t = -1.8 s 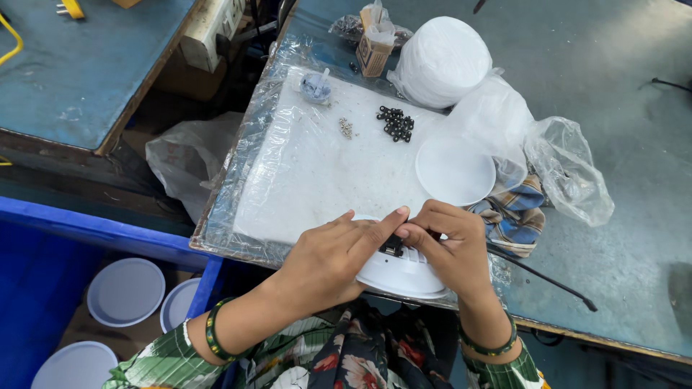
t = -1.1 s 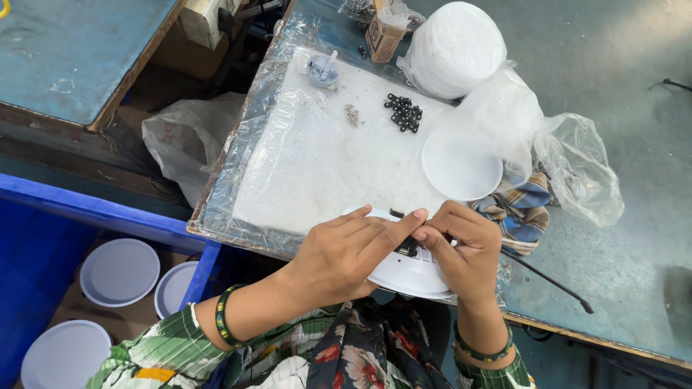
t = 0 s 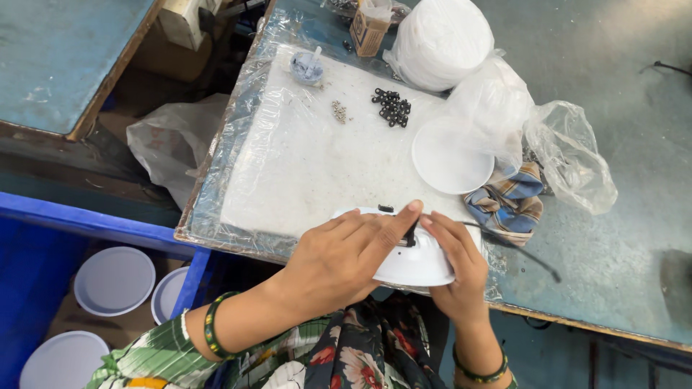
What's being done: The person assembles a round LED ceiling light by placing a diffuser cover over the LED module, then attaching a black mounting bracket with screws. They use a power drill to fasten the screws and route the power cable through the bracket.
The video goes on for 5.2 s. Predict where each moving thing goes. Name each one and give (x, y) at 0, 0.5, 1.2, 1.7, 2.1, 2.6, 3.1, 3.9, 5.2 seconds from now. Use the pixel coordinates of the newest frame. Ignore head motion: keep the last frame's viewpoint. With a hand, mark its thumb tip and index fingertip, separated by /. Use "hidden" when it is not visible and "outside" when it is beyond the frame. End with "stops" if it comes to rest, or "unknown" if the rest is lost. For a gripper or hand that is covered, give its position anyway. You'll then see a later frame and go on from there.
round white LED light with black clips and cable: (396, 249) (401, 244) (404, 225) (395, 213) (403, 229) (397, 245) (395, 249) (400, 251) (389, 244)
left hand: (384, 258)/(411, 198) (387, 241)/(412, 192) (376, 226)/(403, 167) (362, 221)/(389, 149) (377, 231)/(406, 177) (389, 251)/(420, 217) (392, 255)/(429, 228) (397, 262)/(438, 236) (372, 236)/(395, 200)
right hand: (424, 250)/(427, 216) (427, 242)/(433, 219) (415, 223)/(434, 190) (398, 216)/(422, 196) (407, 220)/(429, 202) (403, 225)/(415, 211) (403, 228)/(416, 217) (443, 274)/(433, 218) (410, 177)/(417, 162)

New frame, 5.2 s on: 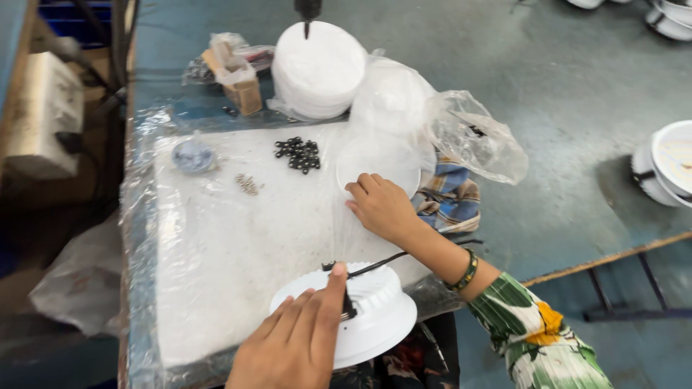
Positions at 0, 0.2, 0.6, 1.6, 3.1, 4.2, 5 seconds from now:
round white LED light with black clips and cable: (344, 313) (342, 315) (341, 312) (345, 312) (357, 312) stops
white round diffuser cover: (377, 171) (397, 157) (413, 152) (411, 158) stops
left hand: (325, 312)/(332, 266) (322, 313)/(330, 268) (315, 308)/(324, 261) (327, 305)/(338, 259) (344, 315)/(356, 258) (368, 316)/(380, 254) (371, 313)/(379, 249)
right hand: (350, 206)/(349, 190) (372, 187)/(371, 175) (394, 177)/(392, 164) (361, 172)/(356, 165) (350, 191)/(353, 189) (400, 311)/(395, 303) (400, 303)/(407, 289)

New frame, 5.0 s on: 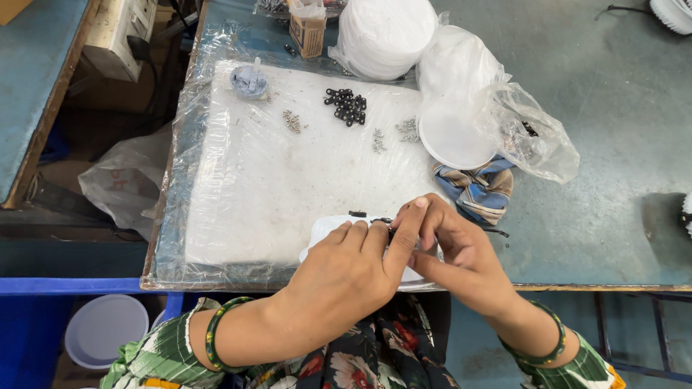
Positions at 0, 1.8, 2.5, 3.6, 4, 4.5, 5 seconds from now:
round white LED light with black clips and cable: (375, 254) (377, 241) (375, 242) (369, 237) (366, 238) (370, 237) (381, 232)
green electric screwdriver: hidden outside (595, 164) (579, 171) (577, 175) (574, 187) (591, 110)
left hand: (386, 259)/(412, 198) (360, 240)/(383, 183) (357, 244)/(388, 181) (360, 243)/(385, 176) (364, 243)/(387, 176) (366, 244)/(391, 177) (367, 232)/(391, 170)
right hand: (416, 259)/(426, 247) outside (508, 210)/(490, 191) (461, 227)/(461, 209) (440, 226)/(446, 211) (423, 230)/(439, 216) (449, 196)/(453, 183)

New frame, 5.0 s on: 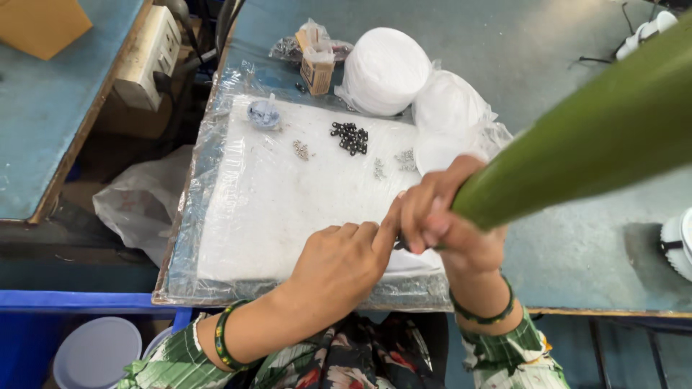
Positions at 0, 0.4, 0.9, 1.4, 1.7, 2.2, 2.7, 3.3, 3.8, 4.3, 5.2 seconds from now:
round white LED light with black clips and cable: (384, 251) (369, 232) (373, 193) (360, 220) (361, 226) (360, 221) (360, 215) (363, 225) (360, 224) (369, 227) (397, 241)
green electric screwdriver: (562, 146) (511, 82) hidden hidden hidden (472, 61) (472, 61) (472, 61) (472, 61) (472, 61) hidden
left hand: (370, 251)/(393, 194) (356, 232)/(360, 163) (332, 205)/(320, 188) (331, 198)/(333, 173) (332, 207)/(333, 181) (330, 205)/(330, 179) (334, 202)/(323, 167) (377, 215)/(362, 157) (355, 225)/(362, 167) (368, 263)/(374, 194) (382, 250)/(413, 203)
right hand: (445, 214)/(448, 203) (504, 146)/(490, 111) (397, 225)/(399, 201) (397, 219)/(390, 204) (395, 225)/(394, 204) (393, 218)/(397, 194) (390, 209)/(395, 187) (385, 214)/(387, 187) (384, 211)/(386, 185) (393, 228)/(397, 205) (398, 265)/(426, 220)

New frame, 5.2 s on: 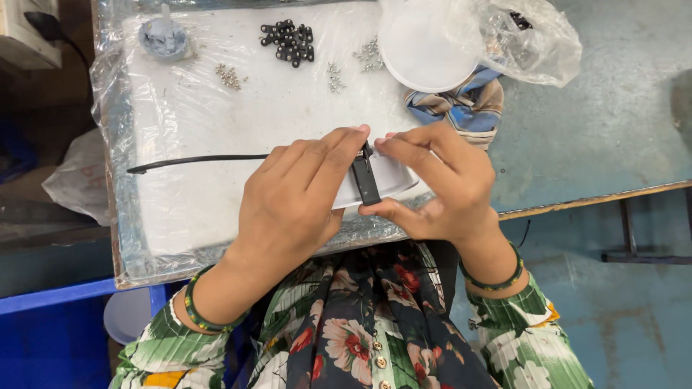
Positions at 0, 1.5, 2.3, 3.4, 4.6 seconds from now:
round white LED light with black clips and cable: (351, 176) (329, 204) (324, 202) (319, 199) (327, 205)
left hand: (339, 189)/(357, 123) (284, 215)/(324, 147) (267, 223)/(302, 145) (263, 225)/(293, 143) (319, 212)/(333, 150)
right hand: (357, 205)/(385, 140) (374, 254)/(377, 243) (377, 196)/(382, 186) (378, 277)/(372, 265) (341, 85)/(341, 80)

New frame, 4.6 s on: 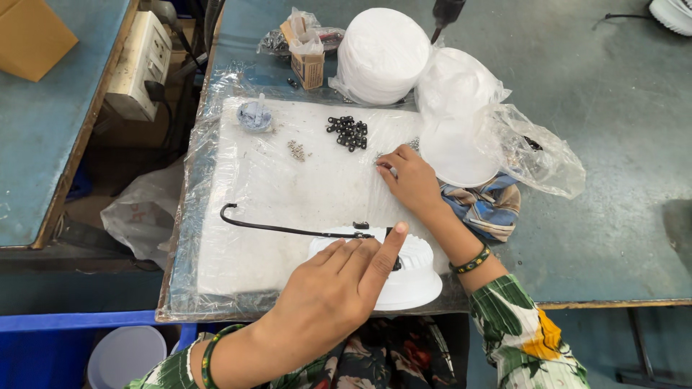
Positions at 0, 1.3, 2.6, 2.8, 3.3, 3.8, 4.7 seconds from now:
round white LED light with black clips and cable: (377, 268) (383, 270) (385, 268) (392, 253) (373, 240) (375, 246) (388, 249)
green electric screwdriver: (447, 13) (447, 13) (447, 13) (447, 13) (447, 13) outside (592, 166)
left hand: (366, 273)/(393, 223) (403, 281)/(431, 229) (401, 272)/(436, 216) (380, 255)/(417, 190) (364, 251)/(392, 177) (357, 259)/(389, 181) (376, 251)/(405, 186)
right hand: (380, 169)/(381, 165) (432, 288)/(431, 275) (431, 271)/(431, 247) (416, 243)/(419, 218) (419, 175)/(414, 149) outside (506, 220)/(509, 191)

